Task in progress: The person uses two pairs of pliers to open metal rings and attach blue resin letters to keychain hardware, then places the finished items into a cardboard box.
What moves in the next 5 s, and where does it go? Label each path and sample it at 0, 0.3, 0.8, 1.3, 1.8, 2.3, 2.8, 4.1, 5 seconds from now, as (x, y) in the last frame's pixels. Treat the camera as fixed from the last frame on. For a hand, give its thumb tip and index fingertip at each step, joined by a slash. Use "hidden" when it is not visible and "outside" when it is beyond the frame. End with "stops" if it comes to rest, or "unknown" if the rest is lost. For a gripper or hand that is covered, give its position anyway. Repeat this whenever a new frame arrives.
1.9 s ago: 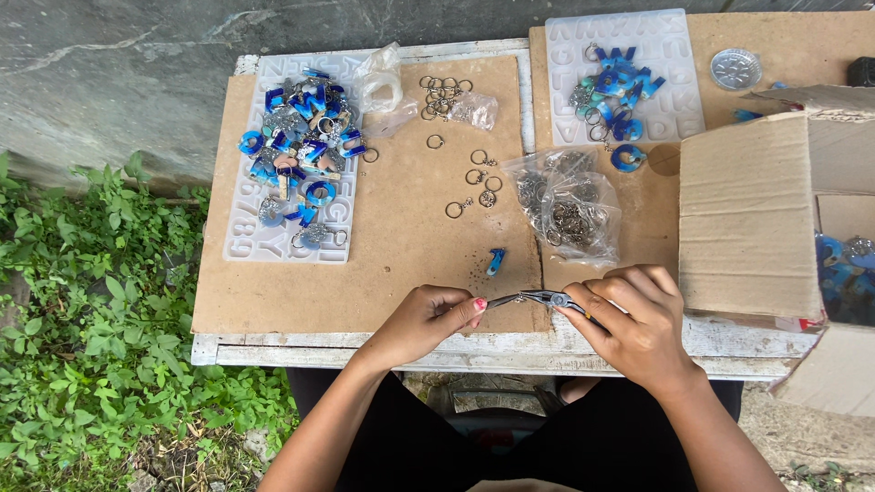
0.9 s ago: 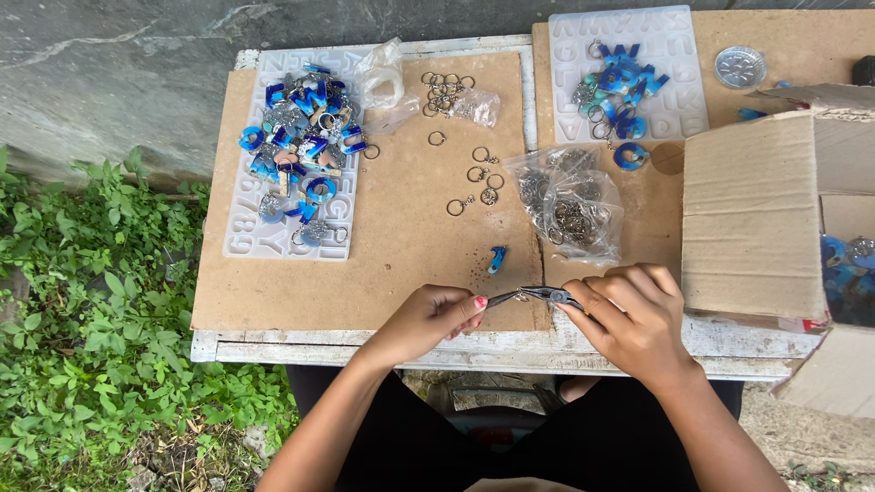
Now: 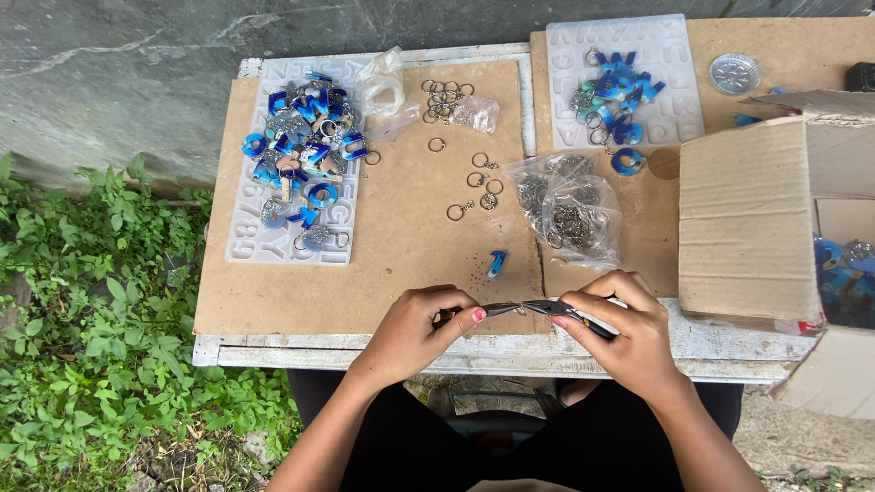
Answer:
black needle-nose pliers with yellow trim: (487, 310) (482, 308) (472, 243) (493, 259) (486, 262) (488, 265) (483, 262) (489, 263) (473, 273)
black needle-nose pliers with yellow trim: (561, 309) (556, 298) (550, 289) (551, 296) (549, 299) (549, 300) (551, 299) (542, 307) (554, 299)
blue resin letter: (496, 262) (496, 262) (496, 262) (511, 272) (507, 272) (507, 275) (508, 275) (500, 280) (503, 280)
metal key ring with short chain: (521, 310) (519, 289) (519, 280) (515, 287) (518, 290) (516, 289) (520, 288) (508, 292) (512, 295)
left hand: (482, 307)/(478, 325) (483, 309)/(493, 328) (487, 272)/(473, 256) (503, 276)/(497, 260) (504, 274)/(494, 267) (504, 277)/(495, 272) (507, 279)/(495, 274) (493, 278)/(491, 268) (499, 284)/(485, 286)
right hand: (562, 314)/(563, 300) (555, 301)/(560, 292) (547, 294)/(554, 285) (548, 303)/(552, 293) (547, 307)/(547, 297) (545, 307)/(546, 297) (547, 305)/(544, 300) (539, 311)/(533, 302) (552, 303)/(558, 294)

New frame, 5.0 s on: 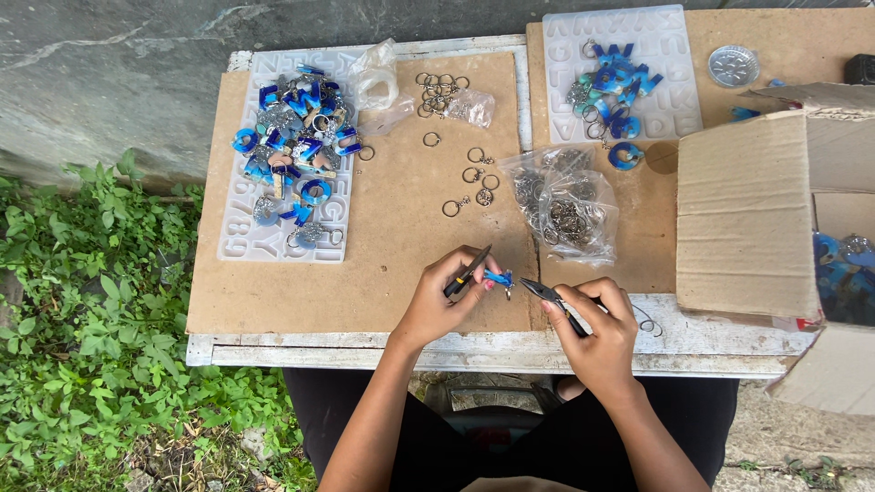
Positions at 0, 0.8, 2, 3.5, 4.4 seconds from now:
black needle-nose pliers with yellow trim: (469, 271) (463, 266) (481, 272) (466, 253) (462, 258)
black needle-nose pliers with yellow trim: (551, 297) (546, 292) (546, 299) (531, 266) (531, 276)
metal key ring with short chain: (509, 292) (512, 275) (512, 288) hidden hidden
left hand: (495, 282)/(481, 284) (496, 282)/(476, 279) (513, 293)/(503, 278) (502, 276)/(482, 268) (504, 286)/(479, 273)
right hand: (549, 301)/(555, 291) (543, 296)/(551, 290) (541, 304)/(545, 297) (502, 283)/(522, 276) (510, 283)/(515, 278)

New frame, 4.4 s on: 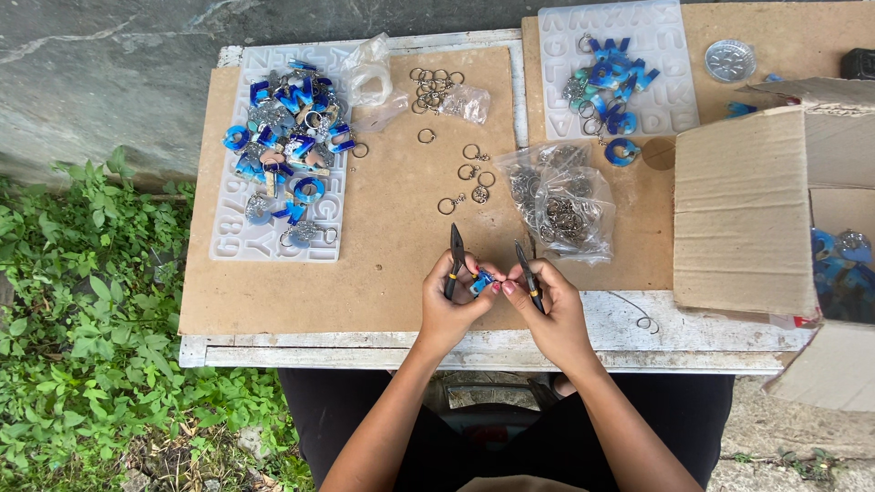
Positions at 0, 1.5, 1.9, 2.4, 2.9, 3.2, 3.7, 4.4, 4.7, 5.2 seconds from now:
black needle-nose pliers with yellow trim: (458, 257) (467, 253) (472, 253) (481, 266) (483, 273) (483, 273) (482, 275) (480, 281) (474, 265) (455, 251)
blue resin letter: (480, 283) (484, 286) (489, 287) (499, 292) (497, 294) (499, 292) (499, 293) (506, 284) (497, 283) (483, 281)
left hand: (500, 284)/(475, 272) (502, 291)/(481, 272) (505, 293)/(487, 274) (520, 302)/(499, 277) (515, 298)/(502, 280) (515, 301)/(501, 277) (516, 303)/(498, 280) (509, 292)/(499, 283) (504, 291)/(490, 275) (485, 277)/(469, 263)
right hand: (506, 281)/(511, 276) (514, 288)/(522, 281) (521, 290)/(523, 281) (523, 293)/(522, 294) (527, 295)/(527, 298) (524, 299)/(525, 301) (525, 295)/(524, 297) (522, 288)/(525, 283) (513, 286)/(516, 281) (515, 289)/(518, 274)

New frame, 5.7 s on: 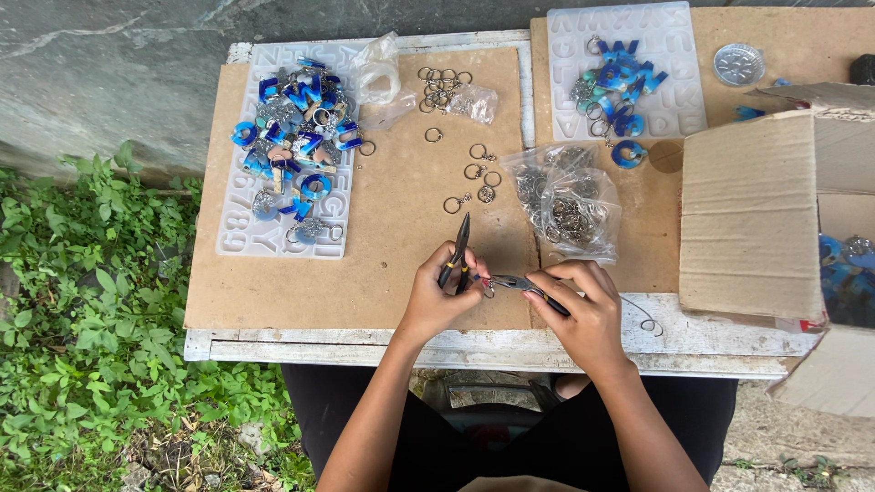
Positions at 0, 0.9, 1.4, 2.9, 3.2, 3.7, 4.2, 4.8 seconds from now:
black needle-nose pliers with yellow trim: (459, 250) (459, 250) (457, 252) (460, 247) (458, 248) (460, 247) (458, 278) (479, 299)
black needle-nose pliers with yellow trim: (525, 284) (530, 283) (530, 286) (533, 290) (532, 292) (535, 292) (548, 285) (548, 290)
blue resin letter: (476, 279) (488, 275) hidden (502, 291) (496, 290) (502, 295) (505, 282) (510, 297)
metal key ring with short chain: (488, 290) hidden hidden hidden hidden hidden (517, 286) (519, 303)
left hand: (488, 285)/(476, 266) (497, 281)/(476, 267) (499, 279)/(474, 269) (496, 281)/(475, 265) (496, 285)/(474, 270) (497, 284)/(476, 268) (459, 271)/(467, 287) (471, 302)/(482, 311)
right hand: (531, 288)/(529, 276) (535, 288)/(537, 277) (533, 291)/(534, 279) (541, 294)/(542, 283) (541, 296)/(539, 286) (541, 295)/(541, 286) (555, 289)/(554, 278) (552, 294)/(550, 280)

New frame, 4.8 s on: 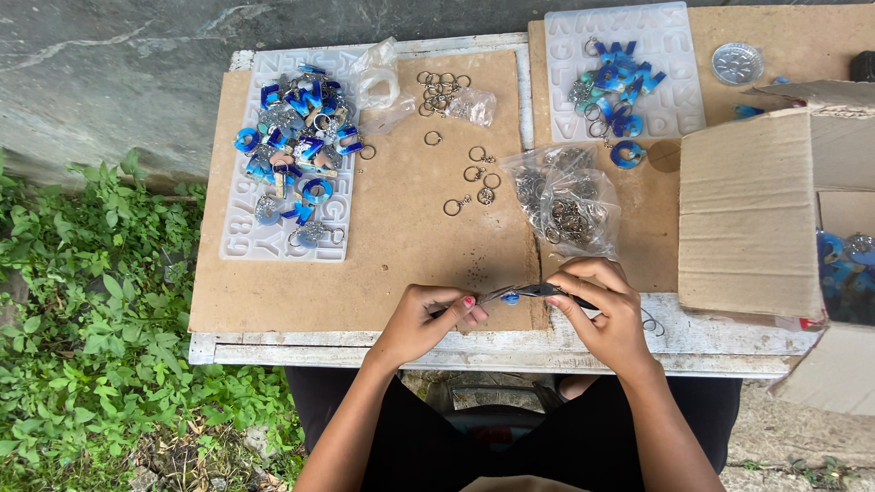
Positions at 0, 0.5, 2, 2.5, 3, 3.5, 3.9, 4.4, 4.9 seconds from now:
black needle-nose pliers with yellow trim: (479, 299) (455, 275) (480, 283) (473, 277) (473, 280) (484, 285) (480, 284) (480, 277) (460, 265)
black needle-nose pliers with yellow trim: (547, 290) (542, 280) (544, 270) (525, 266) (539, 273) (510, 291) (510, 293) (507, 297) (530, 277)
blue resin letter: (510, 297) (485, 298) (483, 296) (471, 298) (473, 299) (480, 302) (484, 297) (488, 299) hidden
metal key ring with short chain: (511, 301) (521, 272) stops
left hand: (471, 302)/(481, 311) (465, 286)/(448, 276) (495, 308)/(482, 274) (487, 298)/(473, 266) (485, 299)/(473, 267) (495, 303)/(479, 273) (498, 301)/(481, 274) (499, 307)/(483, 265) (482, 287)/(463, 253)
right hand: (552, 293)/(549, 280) (544, 283)/(546, 272) (537, 269)/(542, 265) (522, 271)/(530, 265) (527, 281)/(528, 265) (503, 295)/(505, 286) (511, 296)/(509, 286) (511, 300)/(509, 291) (526, 282)/(525, 274)

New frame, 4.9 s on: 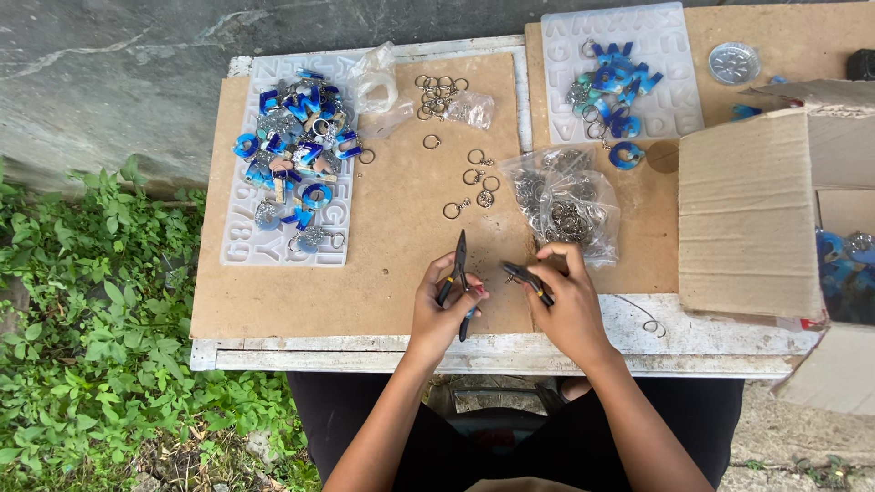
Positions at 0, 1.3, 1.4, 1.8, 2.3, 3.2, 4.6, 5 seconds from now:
black needle-nose pliers with yellow trim: (459, 268) (480, 272) stops
black needle-nose pliers with yellow trim: (529, 279) (537, 292) (537, 292) (532, 295) (532, 292) (528, 293) (534, 297) (534, 300)
metal key ring with short chain: (517, 276) (512, 299) stops
left hand: (481, 289)/(462, 256) (507, 303)/(481, 264) stops
right hand: (525, 284)/(525, 276) (517, 291)/(515, 291) stops

